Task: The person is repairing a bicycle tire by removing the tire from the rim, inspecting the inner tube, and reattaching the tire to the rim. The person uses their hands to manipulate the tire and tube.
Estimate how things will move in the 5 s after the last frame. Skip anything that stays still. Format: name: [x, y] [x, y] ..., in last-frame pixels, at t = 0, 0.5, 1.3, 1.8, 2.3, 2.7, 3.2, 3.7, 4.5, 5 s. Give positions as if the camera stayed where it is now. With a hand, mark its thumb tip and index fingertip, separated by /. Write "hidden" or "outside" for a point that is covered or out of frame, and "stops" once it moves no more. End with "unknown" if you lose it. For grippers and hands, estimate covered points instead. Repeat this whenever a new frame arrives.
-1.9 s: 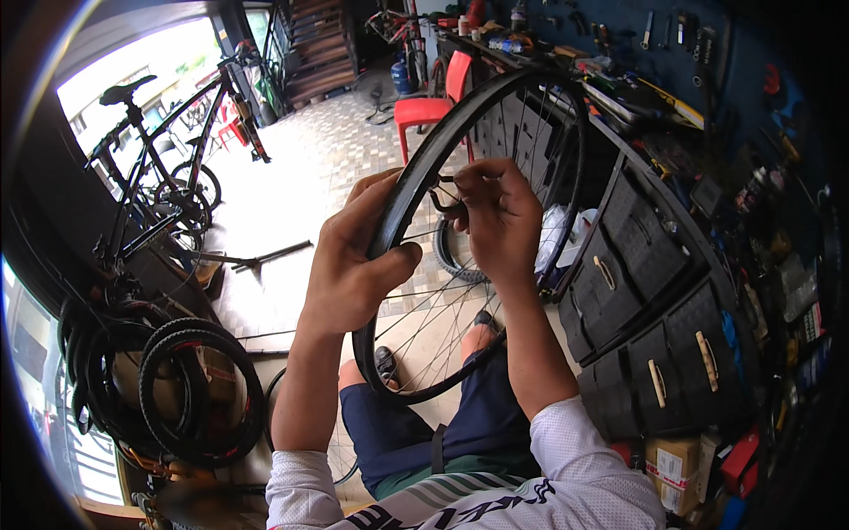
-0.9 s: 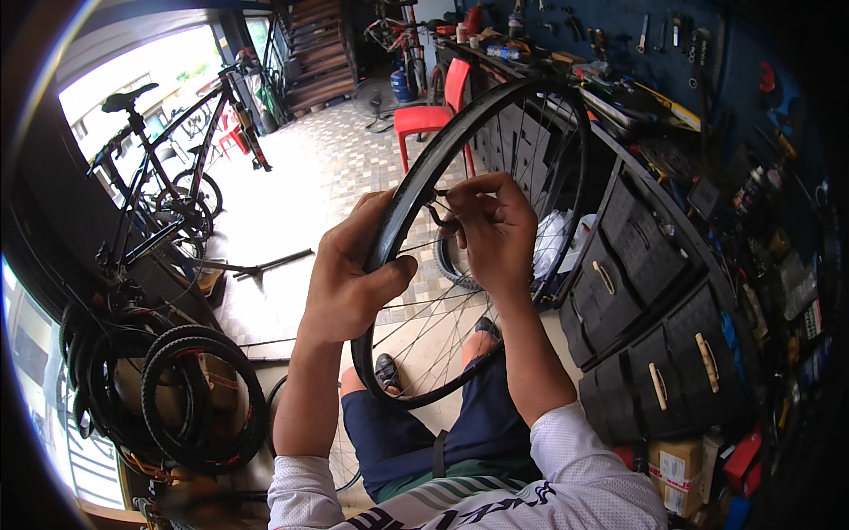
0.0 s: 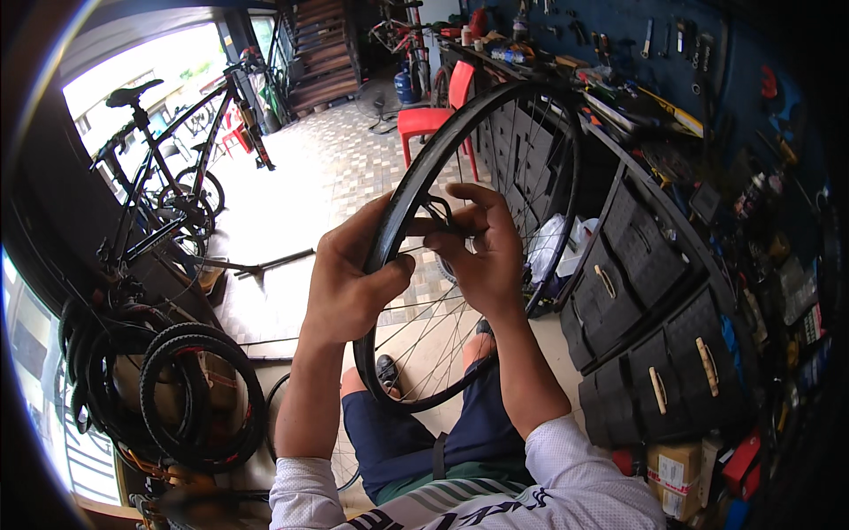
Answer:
small black spoke wrench: [436, 209] [442, 210] [446, 208] [448, 210] [447, 210] [451, 206] [461, 206] [455, 199] stops
left hand: [407, 267]/[416, 202] [413, 269]/[418, 199] [411, 264]/[415, 195] [414, 262]/[421, 196] [419, 263]/[424, 193] [420, 261]/[422, 194] [431, 265]/[436, 195] [421, 257]/[426, 192] [416, 253]/[415, 186] [423, 255]/[422, 188]
right hand: [428, 226]/[447, 199] [437, 225]/[450, 197] [442, 208]/[445, 199] [455, 189]/[457, 191] [459, 200]/[464, 184] [440, 214]/[445, 197] [470, 197]/[473, 191] [446, 208]/[459, 187] [451, 189]/[450, 197] [465, 185]/[464, 187]

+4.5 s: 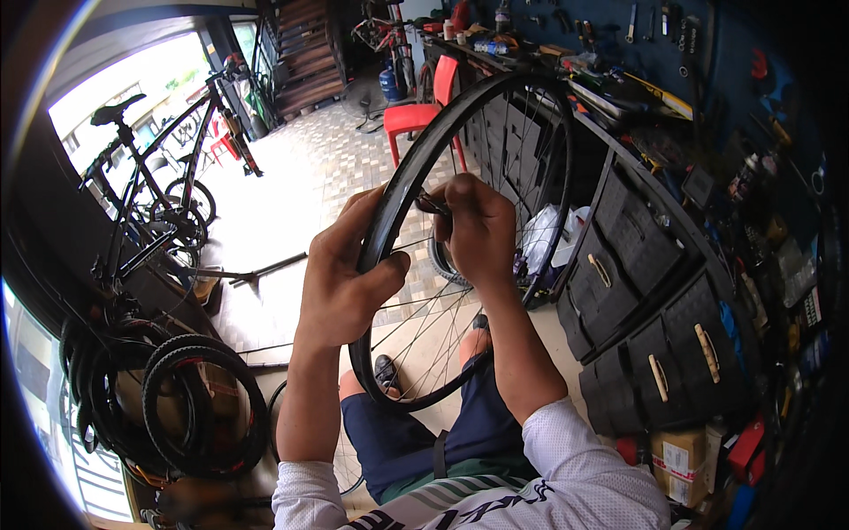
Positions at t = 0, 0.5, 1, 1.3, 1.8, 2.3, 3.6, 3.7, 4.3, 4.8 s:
black spoked bicycle wheel without tire: [462, 241] [465, 241] [459, 239] [443, 239] [445, 236] [450, 239] [457, 241] [458, 240] [461, 237] [464, 236]
small black spoke wrench: [432, 204] [435, 202] [443, 161] [414, 188] [382, 209] [393, 212] [412, 219] stops
left hand: [397, 256]/[392, 187] [404, 258]/[399, 189] [378, 323]/[376, 249] [363, 256]/[368, 184] [367, 251]/[366, 182] [380, 252]/[380, 195] [393, 257]/[396, 192] [394, 257]/[397, 191] [390, 264]/[392, 198] [390, 268]/[398, 198]
right hand: [430, 187]/[431, 196] [444, 183]/[445, 184] [447, 173]/[444, 160] [425, 203]/[420, 180] [388, 223]/[381, 202] [403, 214]/[413, 203] [412, 212]/[416, 213] [414, 209]/[418, 206] [411, 201]/[417, 206] [414, 239]/[418, 208]

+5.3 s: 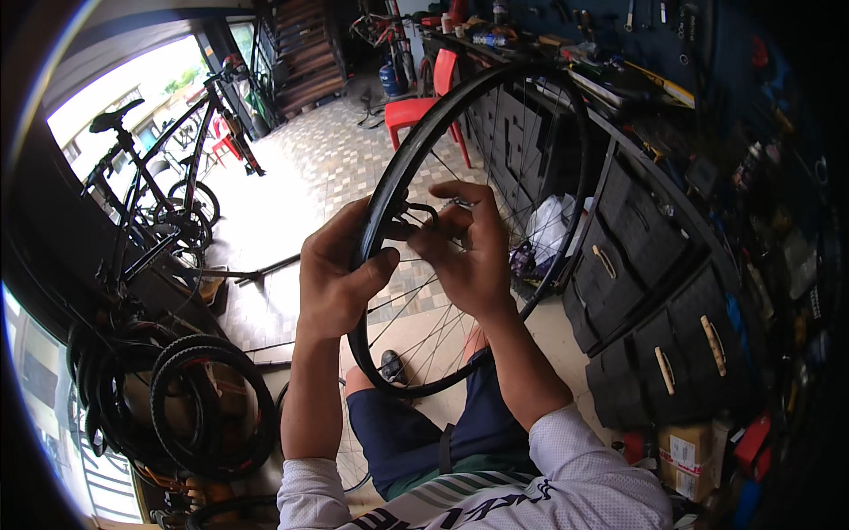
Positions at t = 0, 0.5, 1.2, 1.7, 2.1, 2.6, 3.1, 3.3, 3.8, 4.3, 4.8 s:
small black spoke wrench: [419, 215] [422, 219] [420, 213] [422, 214] [430, 220] [428, 214] [430, 213] [430, 213] [432, 211] [436, 210] [449, 184]
left hand: [394, 262]/[399, 194] [400, 258]/[398, 193] [400, 248]/[399, 190] [398, 251]/[399, 191] [403, 250]/[400, 190] [405, 246]/[399, 188] [408, 249]/[407, 188] [404, 244]/[402, 183] [411, 245]/[402, 186] [420, 253]/[418, 193] [412, 337]/[399, 278]
right hand: [411, 231]/[431, 193] [419, 249]/[438, 207] [414, 228]/[430, 200] [410, 240]/[427, 197] [438, 201]/[441, 206] [438, 195]/[444, 195] [437, 198]/[447, 193] [429, 210]/[434, 213] [445, 189]/[446, 194] [447, 213]/[457, 197] [458, 188]/[441, 186]

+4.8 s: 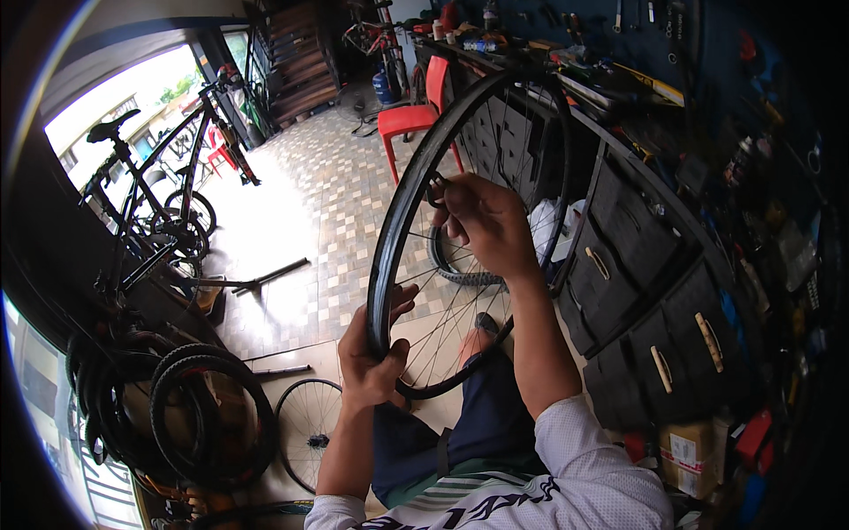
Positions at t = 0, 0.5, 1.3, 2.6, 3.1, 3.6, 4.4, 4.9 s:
black spoked bicycle wheel without tire: [470, 233] [436, 236] [431, 237] [432, 240] [432, 241] [435, 242] [437, 241] [441, 239]
small black spoke wrench: [436, 192] [394, 203] [397, 207] [425, 199] [425, 202] [426, 200] [431, 209] [424, 205]
left hand: [404, 342]/[390, 285] [366, 293]/[367, 216] [381, 271]/[373, 202] [401, 266]/[390, 193] stops
right hand: [445, 196]/[429, 194] [404, 219]/[399, 190] [406, 212]/[399, 181] [420, 217]/[439, 181] [422, 213]/[432, 188] [421, 218]/[446, 173] [430, 208]/[429, 196] [417, 219]/[438, 190]

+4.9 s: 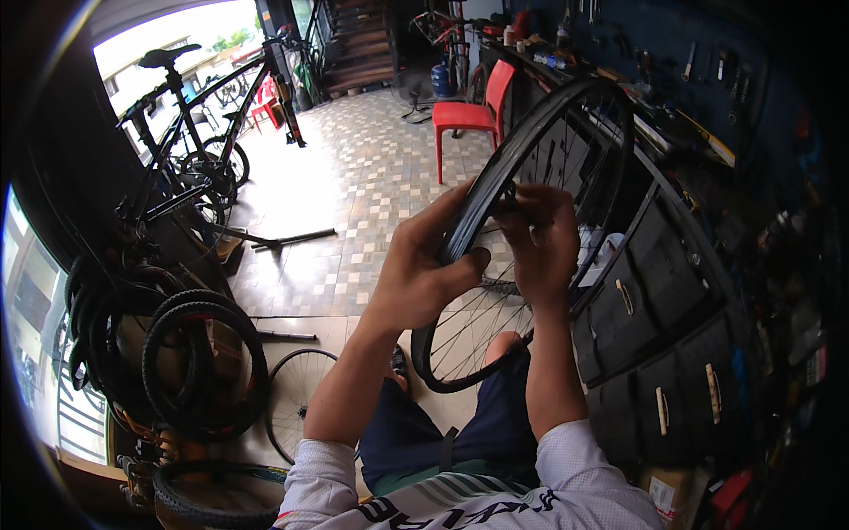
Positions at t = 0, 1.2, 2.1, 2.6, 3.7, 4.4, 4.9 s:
small black spoke wrench: [507, 200] [513, 196] [494, 197] [501, 198] [504, 189] [460, 186] [462, 206]
left hand: [477, 259]/[479, 185] [469, 256]/[475, 179] [454, 254]/[461, 177] [459, 259]/[468, 180] [447, 332]/[438, 262] [438, 246]/[447, 176] [443, 246]/[445, 189]
right hand: [498, 211]/[522, 189] [490, 206]/[509, 187] [485, 205]/[499, 187] [487, 210]/[502, 189] [513, 188]/[508, 182] [466, 214]/[470, 182] [473, 211]/[464, 192]

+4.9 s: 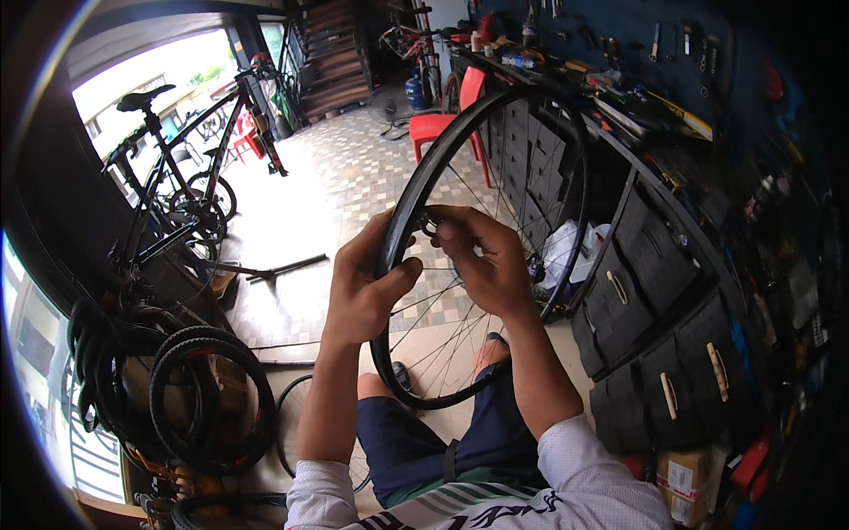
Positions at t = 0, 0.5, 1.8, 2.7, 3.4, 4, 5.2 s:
black spoked bicycle wheel without tire: [479, 246] [483, 243] [483, 244] [493, 245] [493, 248] [489, 248] [497, 249]
small black spoke wrench: [428, 225] [436, 202] [455, 213] [475, 228] [478, 230] [470, 228] [486, 231]
left hand: [414, 267]/[411, 210] [407, 235]/[410, 181] [439, 263]/[440, 212] [448, 266]/[449, 207] [451, 273]/[451, 214] [444, 265]/[447, 207] [454, 273]/[455, 215]
right hand: [439, 229]/[430, 211] outside/[252, 507] [452, 240]/[461, 190] [484, 221]/[490, 214] [490, 222]/[494, 216] [451, 252]/[473, 220] [491, 230]/[490, 224]

